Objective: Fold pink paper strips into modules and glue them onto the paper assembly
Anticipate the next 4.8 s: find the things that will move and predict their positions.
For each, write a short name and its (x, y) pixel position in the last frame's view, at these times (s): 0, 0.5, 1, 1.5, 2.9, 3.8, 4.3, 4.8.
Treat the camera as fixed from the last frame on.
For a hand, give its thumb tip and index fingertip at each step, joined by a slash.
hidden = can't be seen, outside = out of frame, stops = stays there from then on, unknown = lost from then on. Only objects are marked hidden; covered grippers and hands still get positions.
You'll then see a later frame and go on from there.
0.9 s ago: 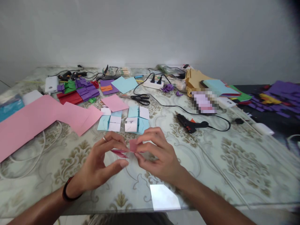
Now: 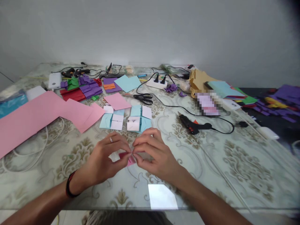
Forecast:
folded pink paper module: (130, 157) (131, 156) (131, 158) (129, 158) (138, 143) (131, 150) (133, 147) (128, 150)
left hand: (130, 152)/(131, 156) (125, 151)/(127, 156) (129, 154)/(132, 154) (130, 154)/(133, 158) (125, 146)/(133, 143) (122, 151)/(126, 146) (127, 156)/(128, 149) (131, 161)/(131, 151)
right hand: (136, 151)/(135, 157) (140, 149)/(138, 155) (138, 150)/(137, 156) (136, 153)/(136, 157) (139, 144)/(134, 135) (145, 154)/(138, 145) (142, 148)/(140, 146) (139, 151)/(135, 149)

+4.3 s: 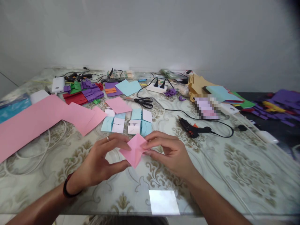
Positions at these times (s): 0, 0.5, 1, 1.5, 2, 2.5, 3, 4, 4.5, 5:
folded pink paper module: (135, 150) (130, 153) (128, 152) (128, 151) (129, 145) (132, 153) (135, 148) (136, 150) stops
left hand: (129, 159)/(130, 152) (133, 164)/(132, 154) (132, 156)/(134, 157) (130, 153)/(131, 157) (117, 137)/(125, 133) (129, 148)/(128, 141) (126, 146)/(129, 144) (123, 146)/(124, 145) (126, 146)/(128, 141) (131, 151)/(133, 152)
right hand: (144, 151)/(142, 149) (140, 154)/(137, 152) (136, 156)/(137, 156) (135, 153)/(133, 155) (144, 144)/(140, 145) (138, 149)/(135, 144) (144, 147)/(141, 145) (138, 149)/(140, 140) (138, 149)/(140, 140) (136, 150)/(136, 151)

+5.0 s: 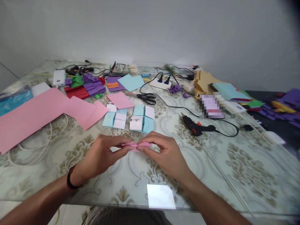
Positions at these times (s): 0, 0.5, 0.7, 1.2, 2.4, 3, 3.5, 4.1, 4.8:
folded pink paper module: (136, 146) (137, 150) (138, 151) (142, 156) (140, 160) (139, 159) (140, 158) (135, 150) (136, 154)
left hand: (133, 147)/(135, 147) (132, 150)/(136, 150) (132, 151)/(137, 152) (132, 154)/(136, 157) (131, 157)/(136, 162) (132, 159)/(137, 164) (132, 157)/(137, 159) (129, 151)/(138, 140) (130, 147)/(131, 146)
right hand: (138, 145)/(138, 146) (140, 148)/(138, 152) (140, 150)/(137, 154) (142, 152)/(141, 156) (146, 155)/(143, 160) (145, 156)/(149, 163) (143, 160)/(139, 157) (139, 151)/(138, 150) (139, 149)/(139, 152)

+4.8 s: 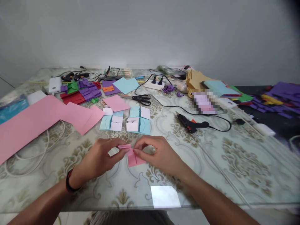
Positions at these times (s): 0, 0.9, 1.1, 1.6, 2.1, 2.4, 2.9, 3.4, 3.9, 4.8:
folded pink paper module: (133, 155) (132, 156) (133, 152) (134, 153) (134, 152) (132, 147) (132, 149) (134, 155) (131, 151) (133, 144)
left hand: (127, 149)/(128, 147) (127, 151)/(129, 152) (128, 149)/(131, 143) (125, 146)/(128, 150) (126, 149)/(130, 153) (121, 146)/(125, 152) (126, 148)/(129, 147) (128, 150)/(130, 152) (119, 142)/(122, 147) (129, 151)/(129, 127)
right hand: (136, 151)/(136, 153) (132, 154)/(133, 152) (133, 151)/(135, 153) (133, 150)/(133, 153) (135, 151)/(134, 158) (139, 150)/(137, 156) (141, 150)/(138, 155) (139, 153)/(137, 156) (143, 150)/(142, 152) (136, 152)/(136, 149)

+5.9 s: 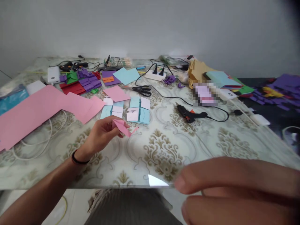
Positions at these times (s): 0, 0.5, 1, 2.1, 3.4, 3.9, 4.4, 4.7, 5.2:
folded pink paper module: (123, 128) (128, 132) (131, 130) (128, 132) (129, 136) (125, 133) (127, 133) (127, 136) (127, 129)
left hand: (126, 128)/(126, 125) (126, 132)/(125, 135) (122, 132)/(126, 133) (123, 126)/(123, 124) (124, 134)/(129, 132) (123, 131)/(124, 126) (125, 131)/(129, 124) (125, 133)/(129, 124) (121, 129)/(122, 126)

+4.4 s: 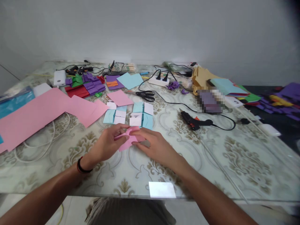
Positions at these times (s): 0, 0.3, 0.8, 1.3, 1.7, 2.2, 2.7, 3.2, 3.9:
folded pink paper module: (130, 138) (130, 141) (130, 134) (133, 132) (133, 134) (134, 132) (136, 132) (134, 138) (133, 140)
left hand: (129, 136)/(132, 129) (128, 138)/(133, 129) (124, 133)/(125, 130) (129, 138)/(134, 134) (133, 140)/(132, 137) (126, 137)/(132, 138) (130, 140)/(136, 137) (128, 137)/(127, 129) (122, 136)/(128, 133)
right hand: (133, 142)/(129, 136) (135, 143)/(135, 142) (138, 139)/(131, 134) (138, 138)/(132, 130) (137, 139)/(137, 140) (136, 139)/(135, 139) (138, 136)/(143, 118) (137, 137)/(135, 133) (141, 138)/(140, 135)

